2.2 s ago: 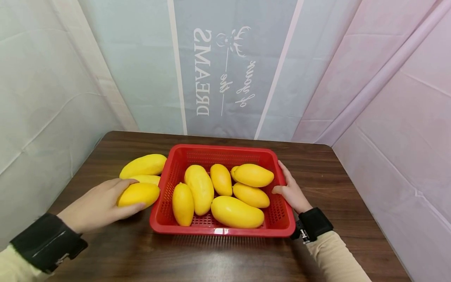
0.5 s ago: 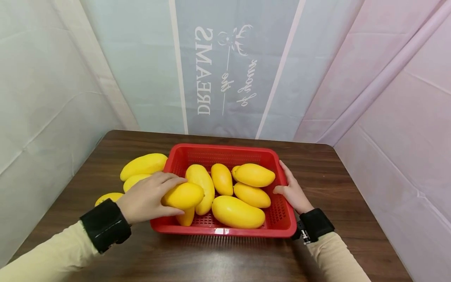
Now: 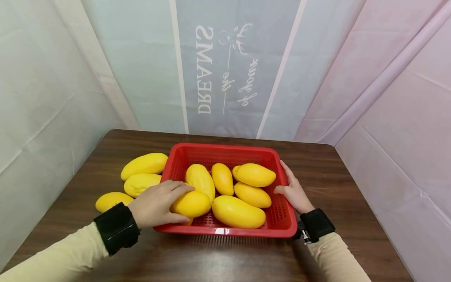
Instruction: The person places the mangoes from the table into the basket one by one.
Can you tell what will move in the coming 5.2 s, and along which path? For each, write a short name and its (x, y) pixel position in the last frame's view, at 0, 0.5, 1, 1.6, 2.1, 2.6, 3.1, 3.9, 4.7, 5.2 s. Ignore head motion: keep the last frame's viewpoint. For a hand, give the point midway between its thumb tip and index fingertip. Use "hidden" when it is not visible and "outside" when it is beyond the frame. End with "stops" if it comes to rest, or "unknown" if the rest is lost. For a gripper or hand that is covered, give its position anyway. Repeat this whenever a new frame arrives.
yellow oval mango: (189, 204) (194, 207) (197, 212) stops
left hand: (193, 206) (200, 210) (204, 211) (200, 211) (169, 182) (145, 183) (140, 192) (131, 203) (132, 211) (126, 214)

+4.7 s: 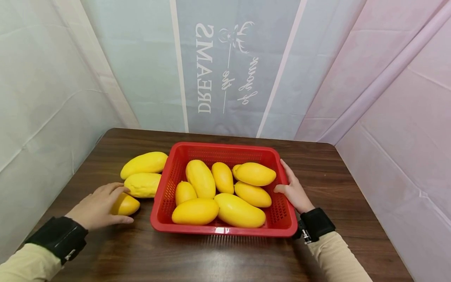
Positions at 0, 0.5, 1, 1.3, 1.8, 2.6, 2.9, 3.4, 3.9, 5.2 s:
yellow oval mango: (122, 204) (122, 206) (122, 205) (123, 205) (132, 203) (139, 181) (149, 175) (168, 173) (178, 176) (189, 183)
left hand: (132, 210) (126, 213) (124, 211) (126, 210) (136, 207) (138, 179) (150, 177) (169, 176) (178, 179) (191, 186)

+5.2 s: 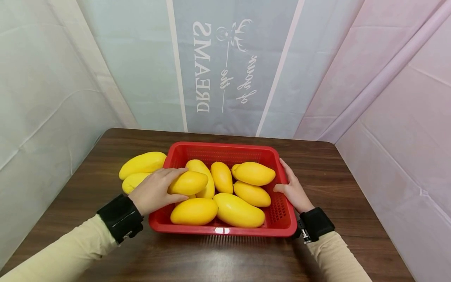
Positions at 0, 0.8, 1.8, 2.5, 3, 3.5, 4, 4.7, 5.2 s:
yellow oval mango: (187, 183) (189, 185) (191, 186) (195, 185) stops
left hand: (189, 186) (190, 188) (186, 189) (190, 189) (187, 189) (171, 178) (159, 177) (150, 183) (149, 185)

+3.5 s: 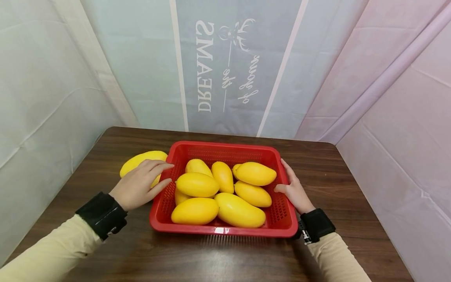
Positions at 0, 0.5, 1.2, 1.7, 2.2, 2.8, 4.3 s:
long wrinkled yellow mango: (154, 182) (154, 182) (154, 182) (147, 183) (147, 184) (148, 185) (145, 177)
left hand: (172, 178) (160, 176) (151, 182) (150, 184) (150, 187) (150, 188) (141, 180)

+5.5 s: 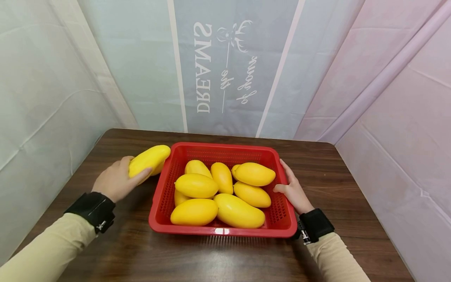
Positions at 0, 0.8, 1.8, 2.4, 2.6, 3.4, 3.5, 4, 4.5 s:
long wrinkled yellow mango: (149, 161) (161, 155) (182, 154) (200, 157) (201, 156) (203, 159) stops
left hand: (142, 166) (155, 158) (176, 154) (195, 158) (196, 158) stops

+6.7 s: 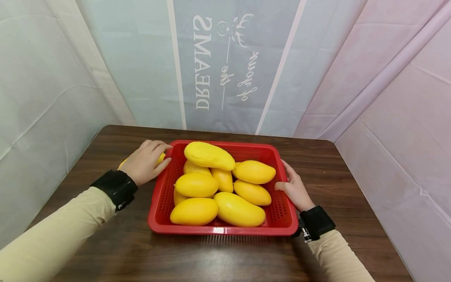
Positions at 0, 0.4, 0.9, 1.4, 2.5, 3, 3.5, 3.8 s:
left hand: (171, 156) (156, 154) (149, 157) (147, 160) (149, 162) (149, 163) (147, 163) (142, 161)

